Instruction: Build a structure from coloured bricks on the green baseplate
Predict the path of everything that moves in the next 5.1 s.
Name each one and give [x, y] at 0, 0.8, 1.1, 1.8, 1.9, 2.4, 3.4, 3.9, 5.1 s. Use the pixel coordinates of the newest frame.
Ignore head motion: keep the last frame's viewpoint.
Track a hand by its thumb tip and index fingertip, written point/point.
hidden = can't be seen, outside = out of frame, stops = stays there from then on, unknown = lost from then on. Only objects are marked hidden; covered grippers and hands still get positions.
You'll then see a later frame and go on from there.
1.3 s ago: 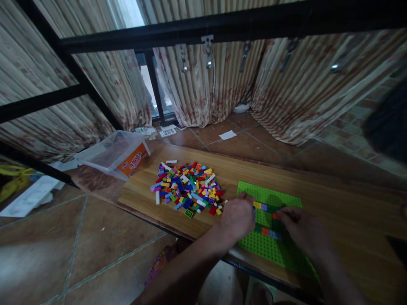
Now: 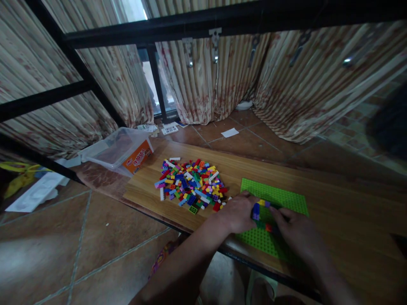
left hand: [258, 226]/[262, 206] [253, 201]/[259, 199] [256, 206]/[259, 208] [241, 185]/[245, 189] [230, 176]/[233, 179] [199, 163]/[200, 165] [198, 168]/[200, 169] [198, 168]/[201, 169] [187, 178]/[192, 170]
right hand: [270, 208]/[275, 225] [302, 198]/[296, 212] [300, 198]/[294, 211] [268, 200]/[265, 206] [256, 203]/[253, 205] [223, 207]/[223, 205] [221, 202]/[219, 202] [218, 203]/[217, 202] [223, 193]/[219, 193]

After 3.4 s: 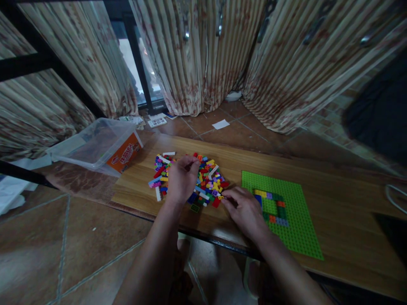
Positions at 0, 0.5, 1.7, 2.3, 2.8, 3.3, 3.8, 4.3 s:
left hand: [198, 163]/[201, 165] [199, 164]/[202, 165] [186, 175]/[191, 166] [194, 175]/[200, 172] [177, 169]/[185, 162] [177, 165]/[182, 158] [205, 156]/[201, 156] [199, 156]/[198, 155]
right hand: [224, 198]/[221, 198] [221, 200]/[219, 199] [225, 189]/[221, 189] [230, 190]/[224, 190] [230, 192]/[225, 193] [228, 190]/[223, 191] [229, 193]/[223, 194] [233, 196]/[226, 198]

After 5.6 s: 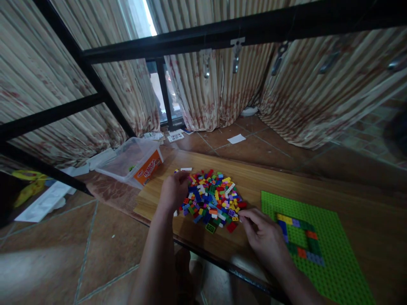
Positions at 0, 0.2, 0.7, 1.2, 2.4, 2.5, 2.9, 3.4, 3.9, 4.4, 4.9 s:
joined orange, yellow and lime bricks: hidden hidden hidden hidden hidden hidden hidden hidden hidden [220, 200] [249, 197]
left hand: [188, 179]/[191, 175] [191, 183]/[195, 181] [180, 175]/[182, 171] [172, 181]/[176, 178] [198, 200]/[203, 197] [202, 201]/[207, 200] [197, 197]/[206, 198] unknown
right hand: [243, 217]/[238, 220] [244, 218]/[239, 219] [227, 226]/[222, 219] [217, 221]/[213, 210] [224, 216]/[220, 207] [223, 216]/[220, 208] [222, 217]/[219, 208] [215, 218]/[212, 209] [223, 215]/[220, 208] [238, 205]/[236, 195] [257, 202]/[255, 201]

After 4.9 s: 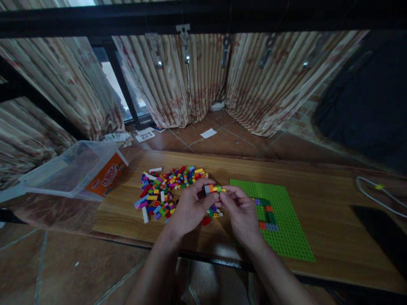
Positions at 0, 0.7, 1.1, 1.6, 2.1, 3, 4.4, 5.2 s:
grey brick: [207, 189] [225, 192] [231, 192] [226, 194] [222, 192] [234, 195] [230, 200] hidden
joined orange, yellow and lime bricks: [216, 189] [235, 194] [239, 193] [235, 195] [231, 193] [240, 201] [239, 203] [238, 209]
left hand: [220, 197]/[218, 186] [241, 199]/[238, 193] [247, 200]/[241, 196] [242, 204]/[235, 200] [236, 198]/[232, 196] [245, 200]/[237, 196] [238, 204]/[239, 200] [204, 189]/[206, 189]
right hand: [222, 193]/[222, 191] [248, 195]/[245, 194] [247, 195]/[243, 197] [244, 195]/[239, 203] [243, 193]/[239, 203] [245, 192]/[236, 201] [240, 197]/[240, 203] [230, 196]/[228, 199]

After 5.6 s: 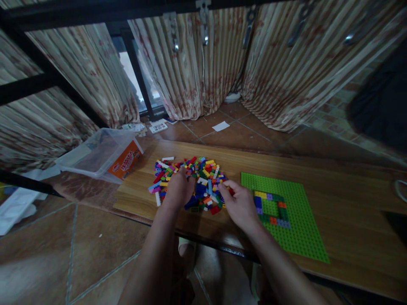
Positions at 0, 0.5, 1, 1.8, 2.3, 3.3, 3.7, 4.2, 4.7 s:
grey brick: hidden hidden [202, 180] [208, 177] [230, 188] [290, 199] [280, 200] [267, 201] [266, 199]
left hand: [190, 177]/[191, 177] [191, 179]/[193, 178] [203, 186]/[213, 180] [207, 181]/[212, 181] [230, 189]/[232, 190] [255, 193]/[257, 189] [253, 195]/[256, 190] [254, 197]/[256, 192] [256, 198]/[257, 192]
right hand: [220, 185]/[218, 192] [200, 181]/[202, 178] [205, 180]/[202, 178] [218, 185]/[213, 174] [232, 192]/[228, 187] [298, 203]/[292, 200] [287, 203]/[283, 202] [273, 204]/[270, 203] [273, 201]/[269, 202]

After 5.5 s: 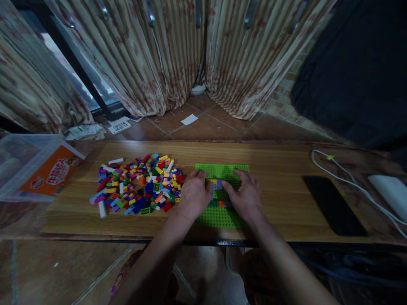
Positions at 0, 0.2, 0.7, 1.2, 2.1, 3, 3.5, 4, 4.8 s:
left hand: [210, 182]/[208, 176] [211, 183]/[208, 177] [212, 183]/[207, 177] [211, 182]/[208, 177] [140, 157]/[142, 156] [124, 161]/[127, 159] [146, 181]/[150, 175] [144, 192]/[153, 185] [127, 182]/[133, 186]
right hand: [224, 181]/[233, 171] [221, 183]/[231, 171] [220, 183]/[228, 171] [225, 179]/[230, 172] [191, 191]/[187, 190] [181, 191]/[181, 188] stops

